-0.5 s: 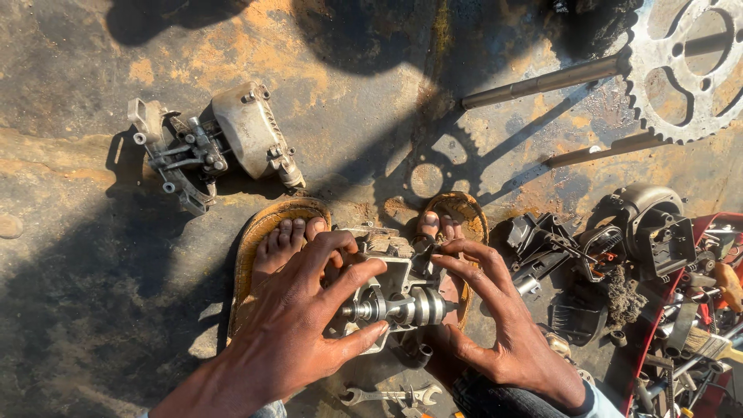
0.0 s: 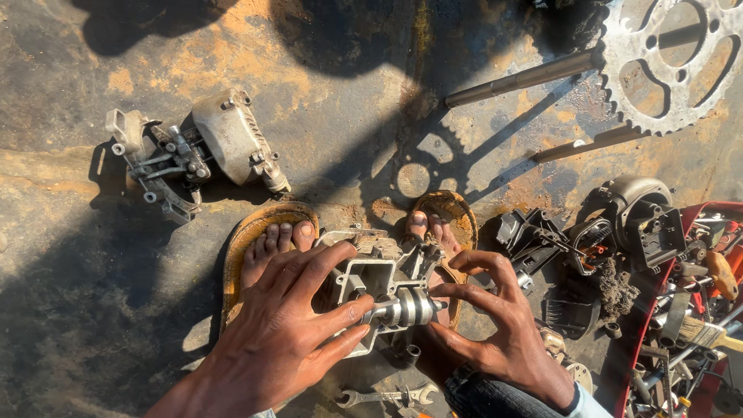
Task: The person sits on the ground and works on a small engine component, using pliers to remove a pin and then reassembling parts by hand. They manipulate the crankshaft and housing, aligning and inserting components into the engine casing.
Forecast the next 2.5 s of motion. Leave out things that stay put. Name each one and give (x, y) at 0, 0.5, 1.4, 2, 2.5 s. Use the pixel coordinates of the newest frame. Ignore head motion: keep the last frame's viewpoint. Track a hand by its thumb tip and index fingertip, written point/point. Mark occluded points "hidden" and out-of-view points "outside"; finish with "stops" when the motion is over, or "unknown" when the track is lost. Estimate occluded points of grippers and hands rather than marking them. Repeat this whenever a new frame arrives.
steel crankshaft with bearings: (406, 308) (409, 310) (390, 314) (375, 314) (399, 314)
left hand: (364, 345)/(366, 308) (367, 344)/(367, 307) (307, 315)/(301, 268) (281, 308)/(279, 280) (329, 332)/(335, 303)
right hand: (433, 332)/(436, 294) (438, 326)/(438, 300) (474, 329)/(472, 301) (476, 329)/(468, 306) (466, 334)/(456, 306)

